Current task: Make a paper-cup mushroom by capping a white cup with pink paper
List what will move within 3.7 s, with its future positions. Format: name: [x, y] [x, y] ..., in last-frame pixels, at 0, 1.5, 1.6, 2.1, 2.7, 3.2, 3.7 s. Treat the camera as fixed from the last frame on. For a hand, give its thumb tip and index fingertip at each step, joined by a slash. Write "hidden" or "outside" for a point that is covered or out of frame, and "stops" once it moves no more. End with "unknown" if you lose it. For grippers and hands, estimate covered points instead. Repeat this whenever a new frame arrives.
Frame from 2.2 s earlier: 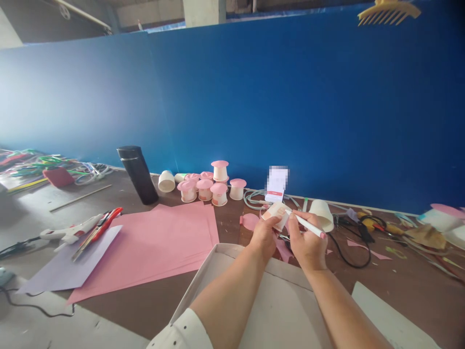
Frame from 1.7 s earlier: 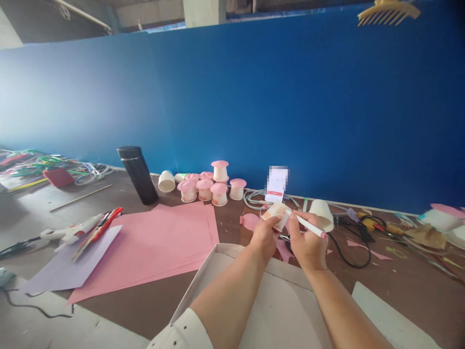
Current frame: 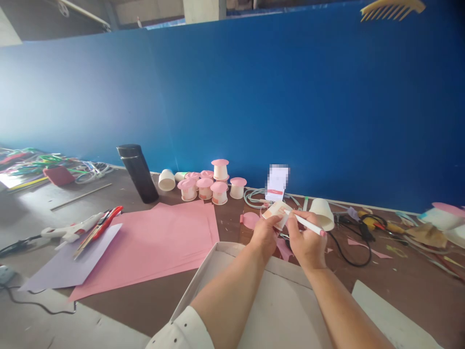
white paper cup: [277, 213] [277, 213] [277, 213] [277, 214] [275, 212] [289, 219] [304, 222]
left hand: [284, 215]/[281, 206] [283, 215]/[281, 207] [283, 215]/[281, 207] [282, 215]/[280, 206] [277, 212]/[275, 203] [287, 217]/[290, 211] [332, 255]/[323, 231]

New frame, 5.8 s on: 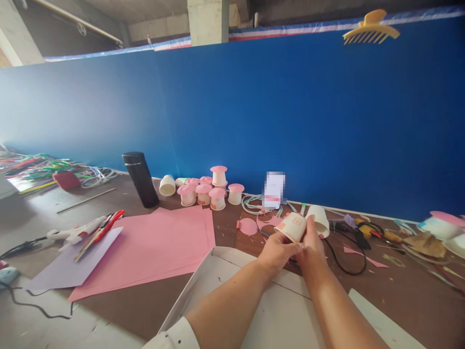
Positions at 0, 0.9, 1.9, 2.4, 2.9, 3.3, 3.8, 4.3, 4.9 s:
white paper cup: [292, 228] [293, 227] [290, 228] [276, 221] [292, 223] [290, 222] [237, 197] [241, 203] [235, 205]
white marker with pink end: hidden hidden hidden hidden hidden [315, 219] [305, 224] [282, 231] [285, 230]
left hand: [308, 246]/[305, 232] [308, 244]/[303, 226] [272, 214]/[294, 213] [258, 209]/[279, 210] [278, 216]/[290, 219] [277, 216]/[275, 223] [229, 206]/[232, 207] [231, 210]/[233, 212] [227, 212]/[228, 212]

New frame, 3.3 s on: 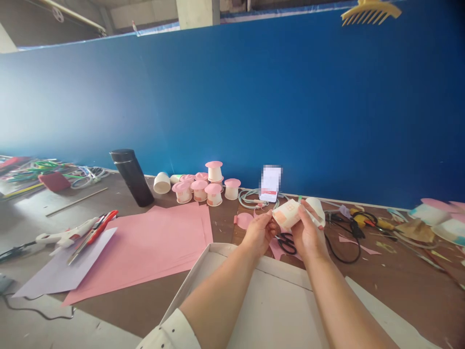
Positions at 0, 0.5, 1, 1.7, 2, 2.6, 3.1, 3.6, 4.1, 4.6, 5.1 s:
white paper cup: [286, 215] [233, 193] [238, 198] [232, 200] [227, 204] [221, 205] stops
white marker with pink end: [311, 211] [302, 218] [279, 224] [281, 223] [281, 224] [280, 224] [277, 225] [281, 219] [285, 221] stops
left hand: [274, 210]/[271, 217] [226, 202]/[228, 203] [228, 206]/[229, 207] [224, 208]/[225, 208] [225, 212]/[223, 208] [227, 213]/[220, 202] [240, 217]/[236, 220] [251, 217]/[249, 216] [259, 221]/[259, 218] [261, 224]/[262, 222] [264, 223]/[265, 222]
right hand: [301, 207]/[302, 201] [292, 208]/[293, 203] [268, 226]/[276, 208] [270, 221]/[277, 210] [269, 221]/[275, 211] [270, 221]/[274, 211] [267, 222]/[272, 211] [283, 210]/[272, 209] [283, 210]/[278, 216] [281, 211]/[274, 219] [281, 210]/[270, 215]

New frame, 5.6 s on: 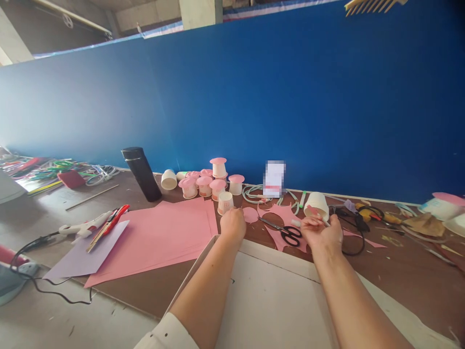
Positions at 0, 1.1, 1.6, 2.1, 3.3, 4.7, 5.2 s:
white marker with pink end: [320, 222] [331, 228] stops
pink paper circle: [250, 214] [250, 214] [253, 217] [253, 218] [255, 222] [264, 203] [261, 207]
left hand: [240, 217]/[242, 217] [251, 223]/[243, 217] [253, 225]/[246, 215] [254, 226]/[247, 212] [260, 233]/[249, 220] [236, 195]/[231, 188] [232, 203]/[214, 191]
right hand: [333, 216]/[323, 213] [286, 229]/[281, 225] [269, 223]/[267, 221] [263, 223]/[263, 218] [267, 222]/[268, 222] [275, 210]/[280, 213] [273, 214]/[276, 216]

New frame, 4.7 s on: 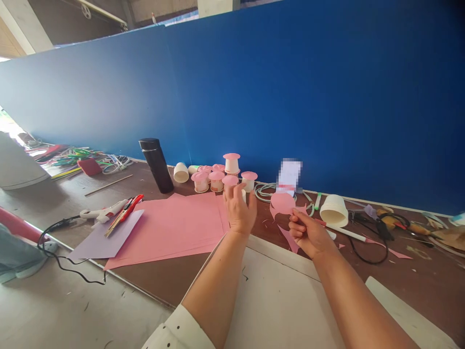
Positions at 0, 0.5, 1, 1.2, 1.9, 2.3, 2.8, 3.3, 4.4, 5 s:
white paper cup: [240, 197] [237, 198] [238, 198] [239, 197] [241, 198] [250, 198] [283, 218] [283, 220] stops
pink paper circle: [283, 203] [277, 206] [290, 206] [296, 207] [295, 207] [295, 207] [305, 204] [285, 207] [284, 211] [284, 211]
white glue stick: [330, 234] [330, 234] [330, 234] [330, 234] [330, 234] [330, 234] [330, 234] [330, 234] [330, 234] [320, 214]
left hand: [251, 192]/[246, 185] [245, 200]/[226, 187] [241, 203]/[227, 190] [242, 204]/[229, 191] [245, 205]/[234, 198] [254, 206]/[243, 198] [284, 228]/[274, 216] [292, 227]/[273, 206] [289, 230]/[271, 202] [292, 230]/[270, 199]
right hand: [291, 210]/[296, 214] [288, 215]/[291, 216] [299, 214]/[303, 215] [304, 213]/[309, 215] [303, 214]/[307, 216] [304, 215]/[308, 215] [312, 212]/[317, 212] [296, 212]/[301, 215] [328, 227]/[329, 229] [318, 221]/[318, 223]

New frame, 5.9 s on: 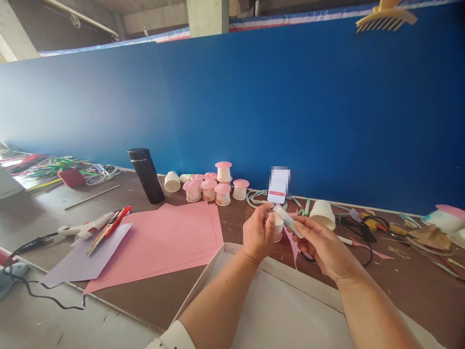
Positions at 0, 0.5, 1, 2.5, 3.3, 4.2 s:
pink paper circle: [283, 217] [290, 218] [290, 218] [304, 235] hidden hidden
white glue stick: [288, 220] [291, 230] [297, 231] [325, 239] hidden [320, 233]
left hand: [272, 215]/[271, 205] [277, 218]/[278, 224] [303, 242]/[289, 239] [295, 234]/[282, 239] [290, 223]/[282, 216] [265, 213]/[254, 201]
right hand: [295, 223]/[286, 218] [294, 224]/[293, 231] [308, 219]/[297, 226] [312, 237]/[320, 241] unknown

